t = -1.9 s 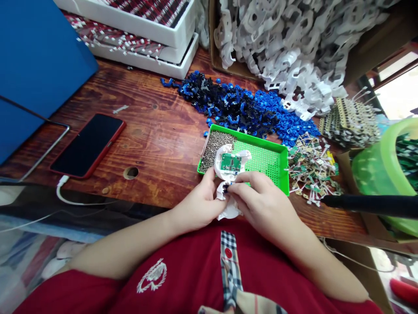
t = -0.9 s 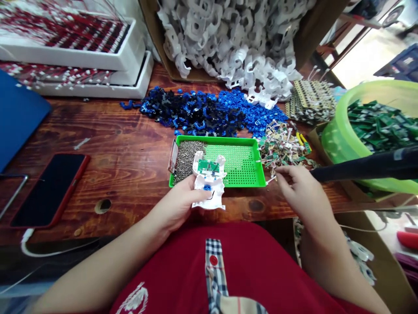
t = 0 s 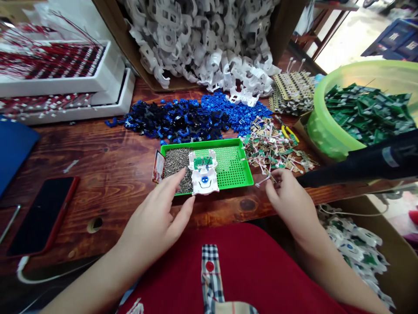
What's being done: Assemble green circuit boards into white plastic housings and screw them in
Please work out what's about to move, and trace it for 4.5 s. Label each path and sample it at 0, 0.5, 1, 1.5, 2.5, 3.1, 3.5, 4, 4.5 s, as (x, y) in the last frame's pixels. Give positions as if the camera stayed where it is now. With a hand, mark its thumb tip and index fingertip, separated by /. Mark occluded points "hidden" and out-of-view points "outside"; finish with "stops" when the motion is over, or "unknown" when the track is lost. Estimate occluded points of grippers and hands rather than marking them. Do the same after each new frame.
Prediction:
small green circuit board with wire: (270, 177) (249, 192) (215, 194) (211, 197) (212, 198) (228, 176) (233, 170) (210, 177) (193, 194)
dark blue plastic visor piece: hidden hidden hidden hidden hidden hidden hidden (201, 186) (192, 199)
left hand: (192, 205)/(186, 173) (236, 215)/(245, 199) (212, 205)/(215, 192) (203, 202)/(210, 190) (202, 202)/(209, 198) (184, 135)/(184, 135) (178, 129)/(176, 129) (199, 195)/(200, 190) (192, 194)/(196, 192)
right hand: (269, 181)/(272, 176) (250, 202)/(248, 185) (226, 212)/(219, 192) (221, 208)/(220, 192) (226, 201)/(216, 195) (237, 188)/(234, 177) (241, 183)/(240, 171) (220, 190)/(216, 177) (206, 204)/(198, 193)

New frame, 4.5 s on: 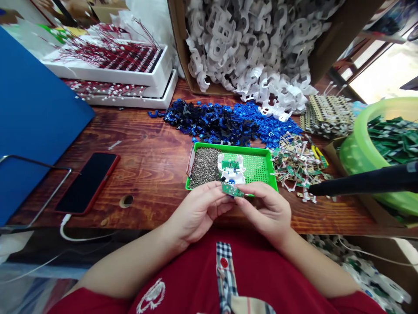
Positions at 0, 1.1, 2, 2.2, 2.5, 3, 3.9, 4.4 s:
dark blue plastic visor piece: (230, 194) (228, 199) (228, 201) (229, 201) (230, 200) (229, 199) (231, 203) (227, 203)
left hand: (232, 190)/(235, 188) (226, 204)/(233, 192) (228, 204)/(236, 196) (228, 201)/(232, 200) (230, 200)/(233, 199) (227, 199)/(232, 195) (232, 205)/(240, 196) (227, 201)/(230, 199)
right hand: (240, 203)/(239, 190) (243, 203)/(239, 192) (241, 205)/(238, 195) (240, 204)/(238, 196) (240, 204)/(239, 197) (241, 208)/(236, 196) (241, 209)/(232, 193) (236, 214)/(231, 186)

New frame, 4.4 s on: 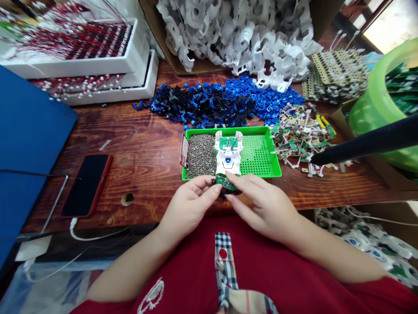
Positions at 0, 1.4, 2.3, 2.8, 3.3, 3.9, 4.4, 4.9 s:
white plastic housing with green board: (229, 153) (226, 155) (218, 174) (215, 175) (213, 174) (212, 172) (213, 170) (217, 171)
small green circuit board with wire: (225, 182) (236, 136) (239, 167) (221, 170) (215, 189) (209, 185) (216, 183) (219, 187)
dark blue plastic visor piece: (224, 189) (235, 136) (238, 171) (222, 177) (218, 195) (212, 190) (216, 187) (219, 190)
left hand: (224, 188)/(226, 185) (228, 176)/(213, 164) (233, 210)/(224, 171) (232, 209)/(218, 170) (218, 193)/(213, 161) (215, 188)/(215, 164) (216, 189)/(213, 162) (216, 192)/(217, 166)
right hand: (234, 199)/(226, 172) (241, 139)/(241, 135) (249, 184)/(241, 161) (231, 185)/(227, 164) (233, 205)/(222, 185) (229, 199)/(214, 183) (227, 186)/(224, 172) (228, 192)/(228, 183)

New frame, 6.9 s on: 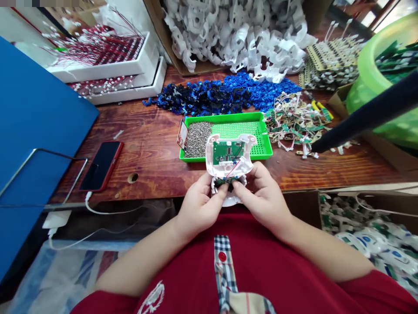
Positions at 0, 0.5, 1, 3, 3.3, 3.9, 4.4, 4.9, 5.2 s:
white plastic housing with green board: (229, 167) (240, 180) (227, 198) (227, 187) stops
small green circuit board with wire: (229, 181) (240, 190) (227, 203) (228, 194) stops
dark blue plastic visor piece: (230, 185) (242, 196) (228, 207) (229, 197) stops
black electric screwdriver: (372, 114) (372, 114) (350, 97) (217, 135) (220, 136) (230, 136) (234, 100) (233, 85) (232, 90)
left hand: (230, 186)/(232, 169) (243, 195)/(242, 181) (236, 208)/(236, 191) (234, 194)/(232, 182) (234, 194)/(233, 180) (234, 194)/(233, 181) (233, 196)/(232, 182) (233, 200)/(233, 181) (234, 200)/(233, 181)
right hand: (235, 184)/(238, 178) (254, 199)/(252, 193) (352, 83)/(385, 57) (243, 80)/(242, 121) (255, 99)/(233, 124) (236, 136)/(232, 136) (260, 82)/(251, 91) (236, 93)/(236, 97) (236, 97)/(236, 99)

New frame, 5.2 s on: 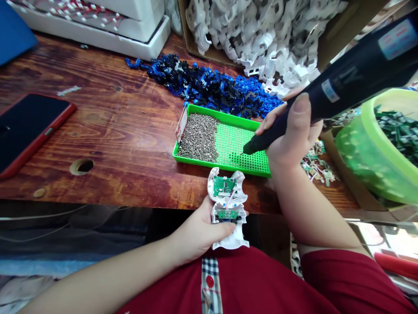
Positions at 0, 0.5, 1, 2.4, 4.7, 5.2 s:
white plastic housing with green board: (228, 206) (226, 205) (264, 185) (217, 206) (226, 206) (225, 205)
small green circuit board with wire: (227, 215) (227, 213) (265, 195) (218, 213) (228, 215) (227, 215)
dark blue plastic visor piece: (228, 220) (227, 218) (266, 200) (218, 219) (230, 221) (228, 220)
black electric screwdriver: (336, 87) (368, 149) (401, 212) (372, 78) (320, 224) (314, 231)
left hand: (240, 226)/(234, 197) (239, 223)/(235, 197) (285, 210)/(280, 189) (236, 225)/(231, 206) (246, 227)/(246, 206) (244, 220)/(241, 199)

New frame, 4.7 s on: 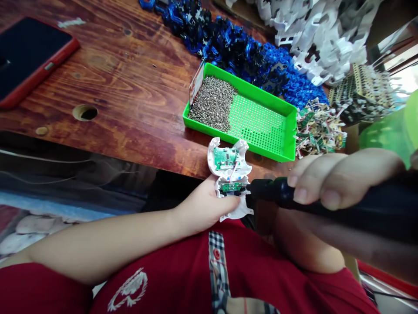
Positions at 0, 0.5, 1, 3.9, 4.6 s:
black electric screwdriver: (346, 199) (341, 203) hidden (394, 102) (405, 46)
left hand: (248, 200)/(251, 182) (247, 193)/(246, 175) (244, 200)/(244, 186) stops
right hand: (399, 202)/(346, 205) (367, 194)/(334, 211) unknown

